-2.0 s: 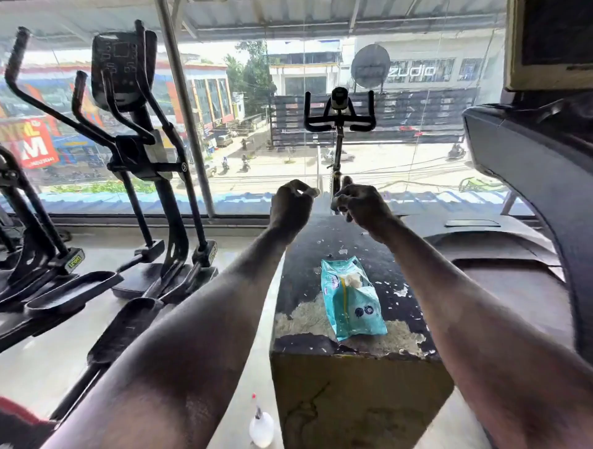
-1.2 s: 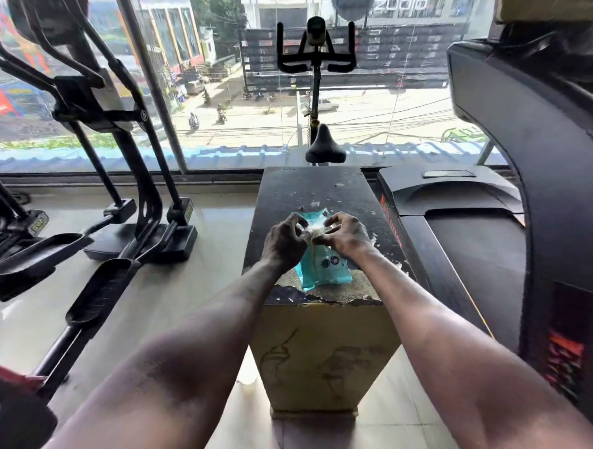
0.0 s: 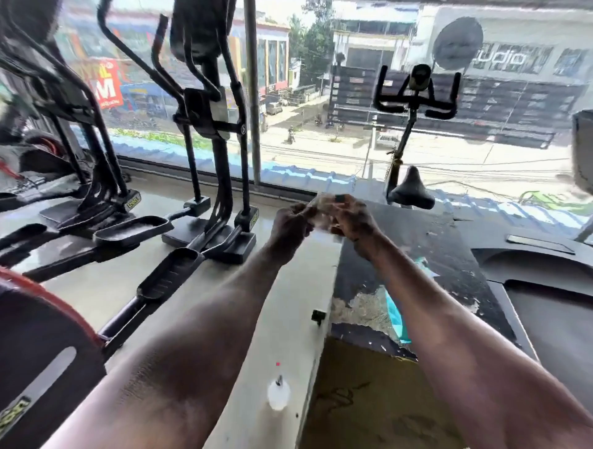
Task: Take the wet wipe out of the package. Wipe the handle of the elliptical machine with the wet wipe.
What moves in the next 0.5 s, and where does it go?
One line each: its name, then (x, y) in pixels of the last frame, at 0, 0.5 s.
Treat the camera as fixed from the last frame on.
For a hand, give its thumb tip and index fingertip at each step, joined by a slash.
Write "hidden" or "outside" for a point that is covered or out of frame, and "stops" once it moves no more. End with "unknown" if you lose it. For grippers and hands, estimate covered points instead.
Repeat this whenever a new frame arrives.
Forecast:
white wet wipe: (322, 213) (203, 142)
left hand: (318, 207)/(317, 219) (193, 144)/(189, 149)
right hand: (323, 207)/(321, 208) (206, 149)/(211, 149)

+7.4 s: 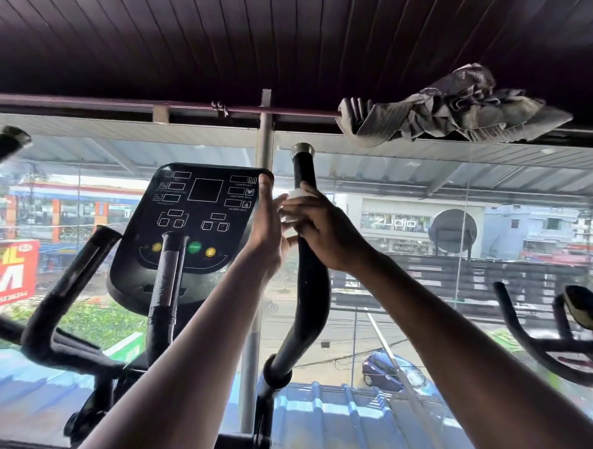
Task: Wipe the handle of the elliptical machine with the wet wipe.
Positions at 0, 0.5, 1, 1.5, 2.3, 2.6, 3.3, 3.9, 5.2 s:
white wet wipe: hidden hidden (336, 252) (312, 250) (297, 298) (290, 325) (288, 321) (287, 331) hidden

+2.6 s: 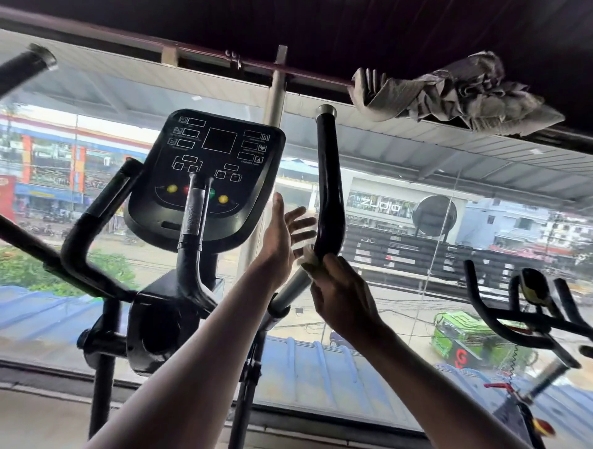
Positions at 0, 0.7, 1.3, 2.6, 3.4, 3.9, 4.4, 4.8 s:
white wet wipe: (309, 256) (311, 250) (297, 268) hidden hidden hidden (284, 305) (284, 311)
left hand: (275, 196)/(309, 210) (309, 253)/(310, 250) (291, 276)/(302, 271) (284, 281)/(296, 276) (285, 280)/(295, 276) (279, 290)/(285, 289) (272, 291)/(296, 299) (271, 287)/(289, 295)
right hand: (316, 271)/(307, 257) (318, 264)/(336, 235) (322, 228)/(305, 241) (325, 231)/(307, 256) (325, 240)/(303, 263) (327, 235)/(300, 258) (277, 303)/(290, 308) (282, 300)/(283, 309)

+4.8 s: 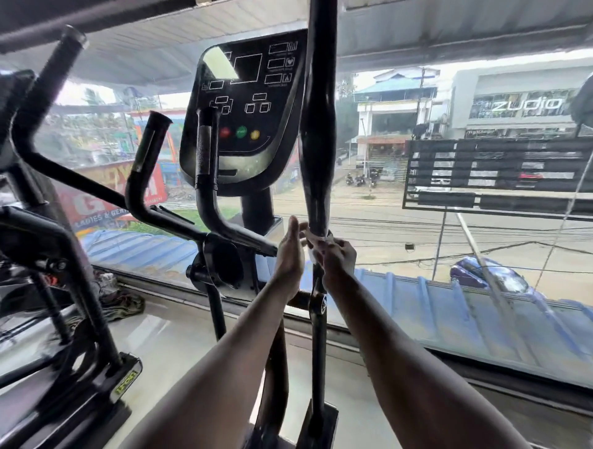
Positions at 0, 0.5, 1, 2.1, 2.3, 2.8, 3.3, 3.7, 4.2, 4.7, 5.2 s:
white wet wipe: (316, 243) (313, 236) (319, 214) (325, 207) (332, 202) (301, 101) (305, 121) (339, 208) (333, 223) (327, 235) hidden
left hand: (293, 219)/(317, 226) (291, 213)/(312, 219) (292, 206)/(313, 215) (294, 162)/(323, 176) (296, 151)/(328, 163) (296, 135)/(331, 132) (305, 143)/(320, 141) (295, 178)/(327, 185) (300, 195)/(323, 199) (294, 208)/(317, 206) (293, 216)/(312, 211)
right hand: (310, 231)/(317, 241) (317, 223)/(324, 217) (310, 213)/(329, 205) (312, 198)/(326, 201) (314, 184)/(324, 182) (303, 110)/(300, 83) (314, 142)/(304, 118) (332, 201)/(333, 189) (326, 223)/(328, 200) (332, 215)/(319, 207) (318, 227)/(310, 232)

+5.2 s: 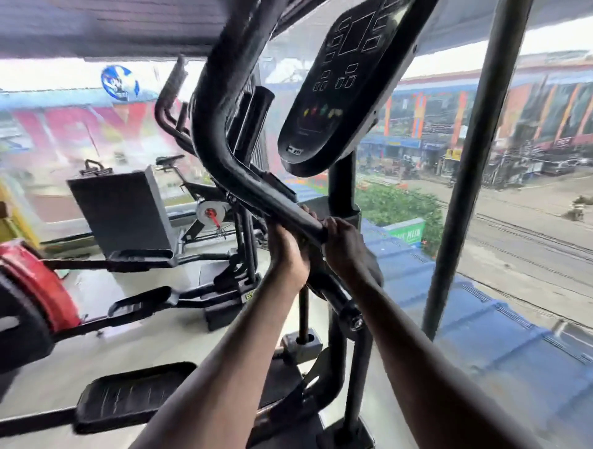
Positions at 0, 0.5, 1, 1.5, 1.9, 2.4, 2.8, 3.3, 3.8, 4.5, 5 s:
white wet wipe: hidden hidden hidden (283, 216) (274, 201) (262, 179) (242, 147) (228, 145) (230, 139) (273, 30) (264, 21)
left hand: (278, 206)/(302, 208) (256, 206)/(283, 198) (240, 203)/(272, 190) (200, 190)/(233, 175) (175, 126)/(199, 146) (185, 136)/(201, 157) (187, 135)/(211, 144) (188, 115)/(202, 125) (254, 14)/(168, 92) outside/(225, 28) outside/(240, 26)
right hand: (328, 230)/(321, 232) (316, 214)/(307, 217) (288, 193)/(282, 216) (273, 193)/(270, 196) (273, 181)/(237, 147) (273, 196)/(251, 181) (243, 151)/(236, 134) (239, 156)/(222, 136) (227, 150)/(231, 132) (265, 37)/(274, 24) (259, 35)/outside

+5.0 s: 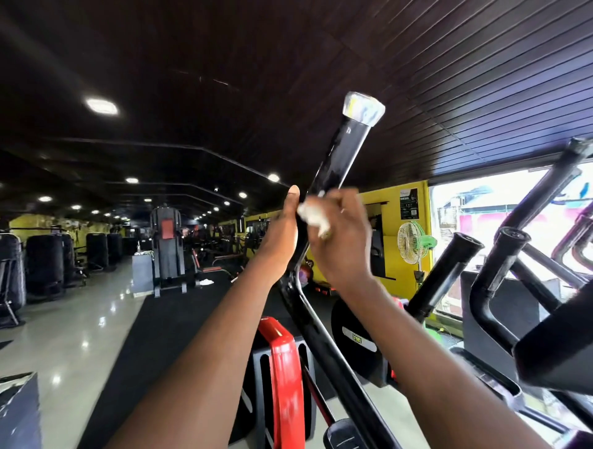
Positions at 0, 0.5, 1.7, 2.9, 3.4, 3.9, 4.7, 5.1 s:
white wet wipe: (314, 216) (311, 197) (375, 134) (330, 128) (357, 140) (345, 153) (304, 272) (295, 270)
left hand: (297, 185)/(323, 215) (293, 173)/(326, 209) (339, 113)/(360, 167) (314, 133)/(340, 139) (317, 152)/(345, 179) (312, 169)/(330, 180) (295, 216)/(312, 224) (285, 242)/(298, 234)
right hand: (318, 222)/(312, 203) (318, 213)/(310, 203) (371, 133)/(349, 134) (373, 92)/(326, 118) (357, 152)/(363, 124) (344, 179)/(337, 154) (306, 269)/(303, 259) (298, 277)/(290, 268)

